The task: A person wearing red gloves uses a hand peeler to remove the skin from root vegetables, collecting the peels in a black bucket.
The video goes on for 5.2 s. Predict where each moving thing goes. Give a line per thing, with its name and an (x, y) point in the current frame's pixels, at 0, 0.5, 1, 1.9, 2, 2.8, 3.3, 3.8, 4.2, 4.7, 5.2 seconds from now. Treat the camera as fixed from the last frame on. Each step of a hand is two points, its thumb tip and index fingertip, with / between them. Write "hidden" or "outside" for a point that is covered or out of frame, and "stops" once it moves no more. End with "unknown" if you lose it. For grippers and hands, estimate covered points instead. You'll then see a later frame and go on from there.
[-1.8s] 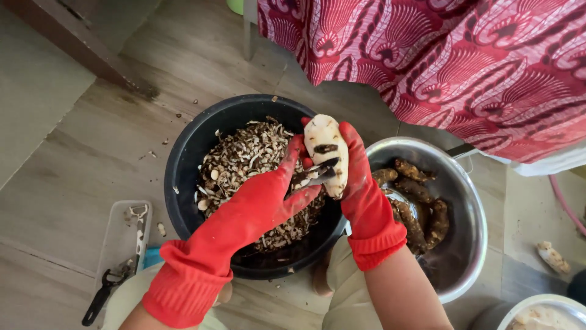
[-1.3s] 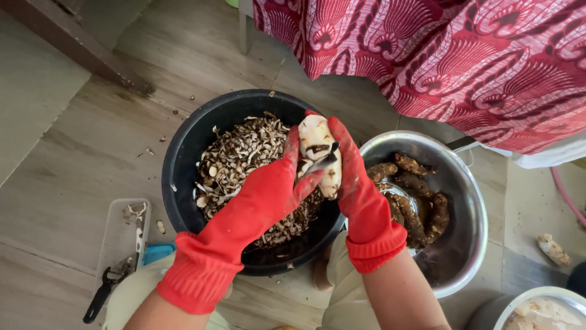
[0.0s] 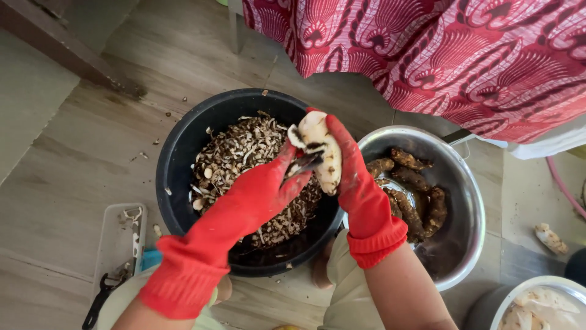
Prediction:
peeled white root vegetable: (321, 151) (323, 152) (324, 152) (325, 153) (326, 153) (316, 146) (334, 132) (343, 132) (337, 132) stops
yellow-handled metal peeler: (300, 165) (296, 167) (298, 164) (296, 164) (299, 162) (286, 128) (307, 174) (309, 149) (312, 145) (297, 140) (298, 143)
left hand: (302, 171)/(293, 138) (290, 171)/(298, 149) (303, 169)/(298, 133) (296, 172)/(298, 134) (300, 169)/(302, 132) (291, 128)/(292, 123) (317, 181)/(309, 151) (302, 138)/(309, 129) (325, 147)/(298, 124) (308, 135)/(295, 129) (306, 142)/(298, 130)
right hand: (331, 113)/(303, 115) (331, 118)/(302, 116) (335, 119)/(308, 111) (336, 116)/(305, 125) (339, 112)/(305, 118) (339, 114)/(304, 119) (361, 111)/(334, 116) (366, 122)/(342, 119) (366, 121)/(344, 118) (360, 121)/(341, 116) (361, 123)/(344, 112)

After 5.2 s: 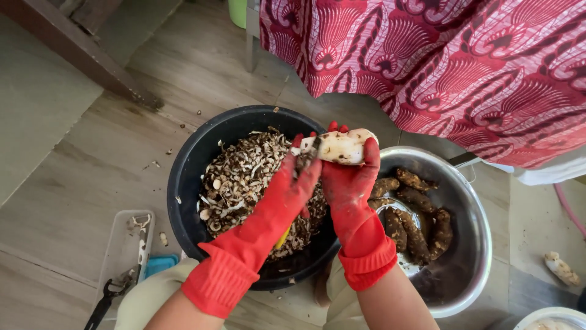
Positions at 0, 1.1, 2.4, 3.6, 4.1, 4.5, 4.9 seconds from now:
peeled white root vegetable: (341, 147) (314, 156) (315, 150) (318, 148) (319, 145) (320, 143) (317, 147)
yellow-handled metal peeler: (305, 158) (278, 133) (288, 143) (305, 164) (305, 155) (305, 166) (305, 155)
left hand: (313, 158)/(305, 146) (292, 135)/(281, 128) (301, 143)/(284, 128) (306, 174)/(305, 153) (311, 158)/(305, 143) (310, 179)/(306, 151) (305, 156)/(306, 138)
right hand: (365, 142)/(350, 131) (337, 140)/(326, 140) (338, 147)/(330, 142) (339, 139)/(322, 142) (332, 136)/(319, 140) (342, 131)/(324, 125) (332, 141)/(326, 130)

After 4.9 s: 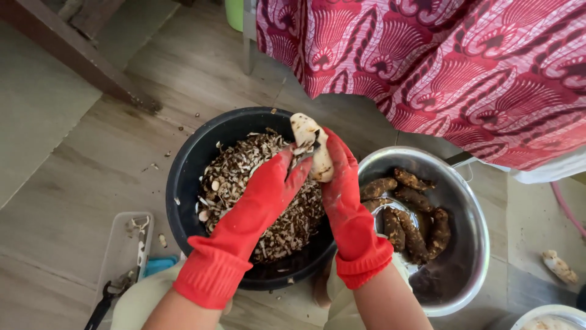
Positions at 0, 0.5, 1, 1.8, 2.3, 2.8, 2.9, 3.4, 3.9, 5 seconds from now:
peeled white root vegetable: (313, 147) (312, 152) (302, 158) (311, 157) (315, 153) (314, 152) (314, 152) (305, 166) (317, 161) (314, 172)
yellow-handled metal peeler: (301, 154) (290, 150) (270, 138) (287, 150) (297, 162) (293, 160) (294, 165) (279, 134) (295, 161) (291, 150)
left hand: (301, 154)/(302, 138) (295, 155)/(287, 131) (283, 136)/(278, 133) (298, 150)/(279, 133) (304, 165)/(292, 139) (299, 162)/(297, 149) (300, 168)/(295, 153) (293, 140)/(283, 133) (296, 165)/(285, 148) (296, 155)/(288, 123)
right hand: (328, 140)/(322, 129) (324, 145)/(314, 132) (314, 152)/(304, 137) (330, 146)/(306, 151) (330, 146)/(312, 152) (326, 143)/(307, 150) (327, 145)/(307, 152) (314, 151)/(295, 166) (322, 145)/(296, 163) (330, 156)/(300, 161)

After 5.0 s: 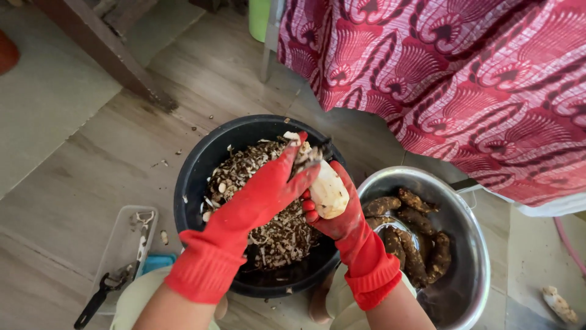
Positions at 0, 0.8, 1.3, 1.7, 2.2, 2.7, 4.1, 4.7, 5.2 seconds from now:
peeled white root vegetable: (325, 183) (326, 186) (339, 174) (319, 169) (333, 167) (331, 165) (345, 171) (400, 195) outside
yellow-handled metal peeler: (307, 160) (305, 157) (312, 178) (294, 155) (321, 183) (323, 190) (329, 189) (258, 223) (230, 227)
left hand: (312, 166)/(306, 134) (311, 164)/(312, 145) (303, 173)/(315, 180) (304, 158)/(295, 148) (330, 191)/(330, 168) (329, 199)/(320, 166) (342, 192)/(322, 169) (281, 195)/(260, 177) (264, 206)/(249, 203)
right hand: (343, 169)/(313, 171) (352, 172)/(312, 172) (366, 164)/(319, 161) (340, 158)/(312, 160) (342, 155)/(316, 152) (346, 155)/(329, 151) (351, 159)/(361, 162) (427, 182)/(416, 184) outside

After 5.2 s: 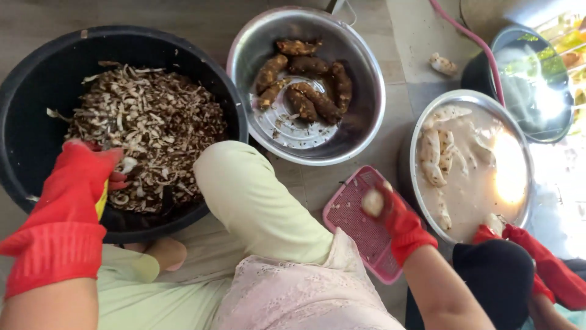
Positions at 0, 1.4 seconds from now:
yellow-handled metal peeler: (103, 188) (56, 117)
left hand: (122, 146)/(105, 153) (65, 125)/(68, 121)
right hand: (372, 170)/(372, 170) (277, 94)/(286, 84)

